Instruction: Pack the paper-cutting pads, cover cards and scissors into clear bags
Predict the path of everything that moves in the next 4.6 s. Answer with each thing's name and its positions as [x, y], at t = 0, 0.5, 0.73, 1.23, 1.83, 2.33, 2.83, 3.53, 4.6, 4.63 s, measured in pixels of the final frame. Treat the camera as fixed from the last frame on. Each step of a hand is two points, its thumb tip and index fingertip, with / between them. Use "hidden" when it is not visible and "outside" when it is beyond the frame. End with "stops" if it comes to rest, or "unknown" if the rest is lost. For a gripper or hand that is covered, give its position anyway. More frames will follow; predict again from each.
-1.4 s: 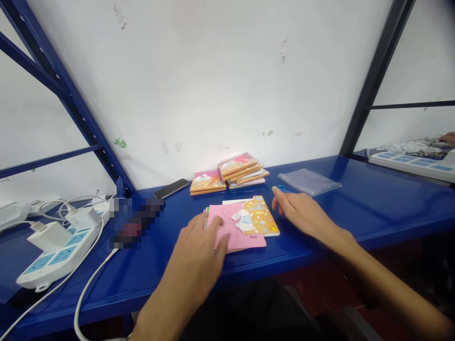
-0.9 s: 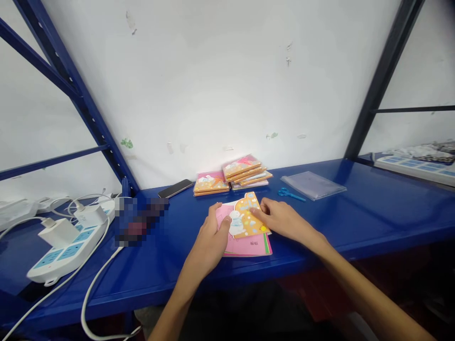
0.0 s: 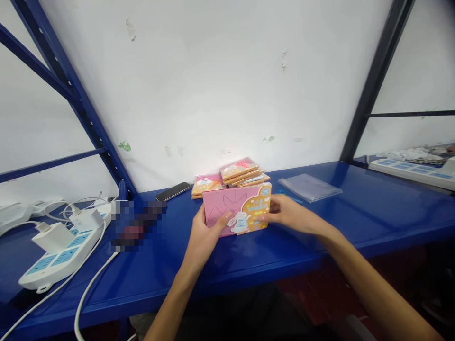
light pink paper-cutting pad: [233, 211] [236, 211] [236, 211] [234, 210] [230, 205] [225, 205] [221, 204] [233, 213] [230, 211] [228, 211]
orange rabbit cover card: [250, 211] [251, 211] [252, 212] [249, 211] [248, 201] [244, 201] [237, 197] [249, 208] [246, 207] [244, 206]
clear plastic bag: [310, 188] [310, 188] [310, 188] [304, 185] [323, 166] [283, 162] [282, 157] [280, 151] [271, 158] [270, 158]
left hand: [233, 209]/[224, 199] [238, 216]/[224, 200] [238, 217]/[226, 202] [236, 214]/[224, 202] [232, 206]/[216, 192] [229, 204]/[211, 189] [221, 203]/[209, 189] [230, 207]/[218, 194] [227, 207]/[216, 193] [226, 206]/[214, 192]
right hand: [256, 218]/[247, 207] [245, 212]/[242, 205] [252, 204]/[244, 199] [322, 190]/[322, 189] [347, 160]/[354, 154] [330, 173]/[350, 178] [339, 165]/[370, 170] [324, 166]/[354, 171] [320, 168]/[342, 172] [320, 168]/[340, 172]

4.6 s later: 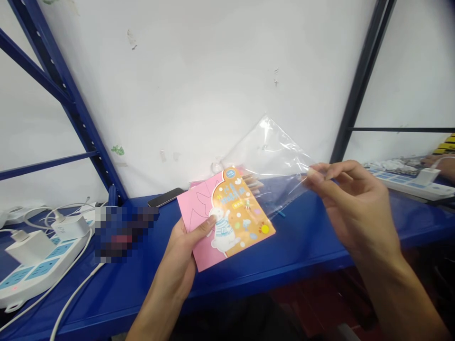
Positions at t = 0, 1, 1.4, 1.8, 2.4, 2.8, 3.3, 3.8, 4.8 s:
light pink paper-cutting pad: [223, 218] [204, 205] [226, 228] [244, 172] [229, 223] [224, 227] [227, 229] [227, 230] [225, 233]
orange rabbit cover card: [239, 213] [227, 203] [233, 221] [233, 191] [229, 234] [221, 238] [225, 242] [225, 243] [222, 250]
clear plastic bag: [264, 167] [239, 185] [231, 216] [236, 206] [230, 219] [224, 224] [226, 228] [226, 228] [222, 232]
blue scissors: [281, 213] [281, 213] hidden hidden hidden hidden [268, 219] [276, 193] [226, 250]
left hand: [221, 213]/[209, 199] [214, 209]/[192, 196] [200, 225]/[218, 216] [209, 210]/[193, 188] [213, 211]/[211, 197] [204, 208]/[205, 201] [201, 203]/[205, 207] [205, 210]/[204, 205] [210, 217]/[208, 205]
right hand: [310, 178]/[328, 182] [273, 205]/[278, 172] [253, 223]/[245, 216] [258, 196]/[248, 191] [252, 204]/[243, 190] [268, 205]/[262, 196] [273, 220]/[266, 211] [272, 197]/[273, 180] [236, 214]/[233, 200]

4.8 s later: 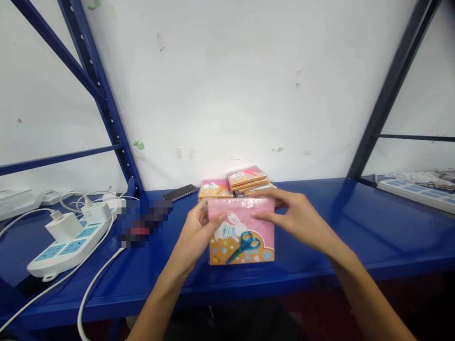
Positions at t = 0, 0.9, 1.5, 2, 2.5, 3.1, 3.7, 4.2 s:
light pink paper-cutting pad: [242, 230] [248, 248] [249, 249] [249, 249] [249, 249] [260, 256] [261, 201] [251, 168]
orange rabbit cover card: [239, 246] [249, 262] [250, 262] [250, 262] [249, 262] [261, 268] [261, 210] [252, 172]
clear plastic bag: [242, 228] [248, 248] [249, 249] [249, 249] [249, 249] [260, 256] [261, 201] [251, 168]
blue scissors: [244, 246] [247, 255] [247, 256] [247, 256] [247, 255] [260, 261] [263, 204] [253, 167]
left hand: [228, 212]/[225, 201] [235, 229]/[235, 227] [238, 233]/[242, 230] [234, 232]/[238, 230] [224, 229]/[229, 233] [235, 237]/[233, 228] [222, 224]/[220, 224] [221, 227]/[220, 223]
right hand: [253, 213]/[250, 198] [264, 222]/[255, 223] [266, 225]/[252, 227] [266, 224]/[250, 225] [274, 219]/[259, 222] [289, 268]/[311, 308] [287, 195]/[285, 208] [272, 166]/[274, 179]

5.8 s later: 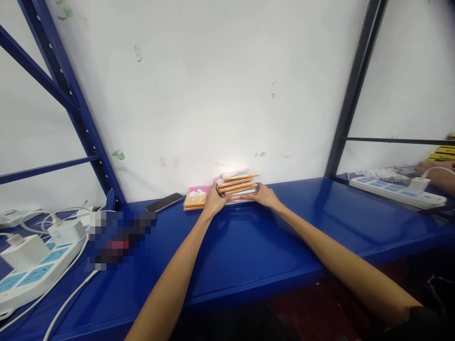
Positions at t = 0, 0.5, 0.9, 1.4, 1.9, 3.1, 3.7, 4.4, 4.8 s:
right hand: [243, 195]/[252, 186] [244, 196]/[253, 185] [246, 196]/[254, 191] [245, 194]/[253, 189] [243, 198]/[251, 187] [244, 189]/[254, 176] [247, 180]/[246, 172] [255, 176]/[253, 169] [263, 173]/[261, 166]

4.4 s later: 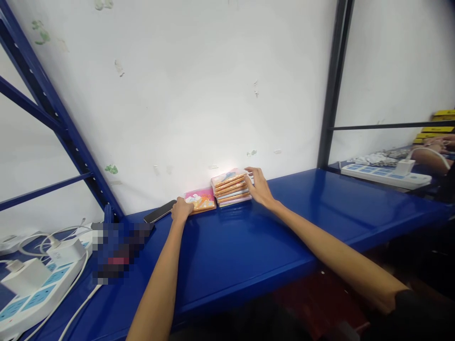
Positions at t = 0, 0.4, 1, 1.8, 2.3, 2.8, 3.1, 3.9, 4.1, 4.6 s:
magenta paper-cutting pad: [200, 199] [197, 199] [201, 199] [209, 199] [208, 205] [205, 213] [207, 217] [228, 206] [230, 205] [231, 198]
orange rabbit cover card: [199, 203] [194, 203] [195, 202] [198, 200] [197, 205] [195, 212] [198, 215] [214, 211] [217, 208] [214, 194]
clear plastic bag: [200, 199] [197, 199] [201, 199] [209, 200] [205, 207] [201, 216] [205, 218] [177, 224] [139, 251] [139, 251]
orange scissors: hidden hidden hidden [200, 204] [200, 208] [198, 218] [199, 219] [202, 238] stops
left hand: [189, 197]/[184, 196] [181, 192]/[177, 193] unknown
right hand: [246, 176]/[244, 169] [254, 173]/[251, 166] [246, 180]/[239, 171] [228, 189]/[226, 195] [221, 194]/[226, 205] [220, 204]/[215, 204] [218, 207]/[216, 208] [231, 190]/[229, 191] [232, 188]/[231, 189] [234, 188]/[233, 194]

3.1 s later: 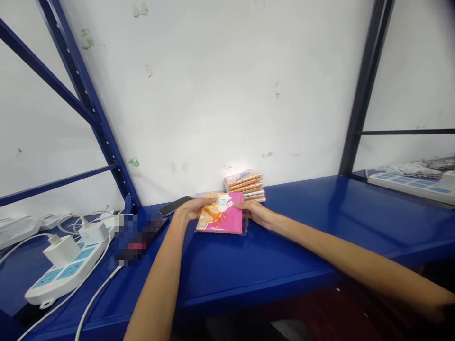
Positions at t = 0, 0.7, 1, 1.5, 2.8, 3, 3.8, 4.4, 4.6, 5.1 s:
magenta paper-cutting pad: [221, 213] [246, 204] [250, 203] [250, 196] [291, 209] [301, 207] stops
orange rabbit cover card: [212, 210] [232, 207] [236, 205] [233, 190] [256, 227] stops
clear plastic bag: [223, 213] [193, 217] [162, 236] stops
orange scissors: [213, 215] [216, 232] stops
lavender paper-cutting pad with cover card: [214, 201] [214, 201] [214, 201] hidden [209, 199] [207, 199] [197, 157] [226, 217] [230, 214] [227, 222]
green scissors: [214, 198] [214, 198] [214, 198] hidden hidden hidden hidden [224, 208] [227, 207] [222, 215]
clear plastic bag: [214, 201] [214, 201] [214, 201] hidden [209, 199] [207, 199] [197, 157] [228, 217] [232, 214] [229, 222]
left hand: [217, 197]/[221, 199] [185, 201]/[182, 201] [201, 189]/[198, 189] [223, 192]/[222, 201] [227, 206]/[226, 200] [227, 203]/[224, 196] [191, 174]/[192, 165] [208, 231]/[222, 222] [207, 224]/[215, 215] [217, 222]/[213, 210]
right hand: [232, 205]/[230, 205] [246, 189]/[244, 190] [248, 187]/[246, 188] [249, 187]/[248, 194] [290, 193]/[288, 198] [291, 193]/[290, 199] [264, 247]/[256, 236] [252, 201]/[247, 192] [249, 207]/[250, 188] [250, 203]/[245, 200]

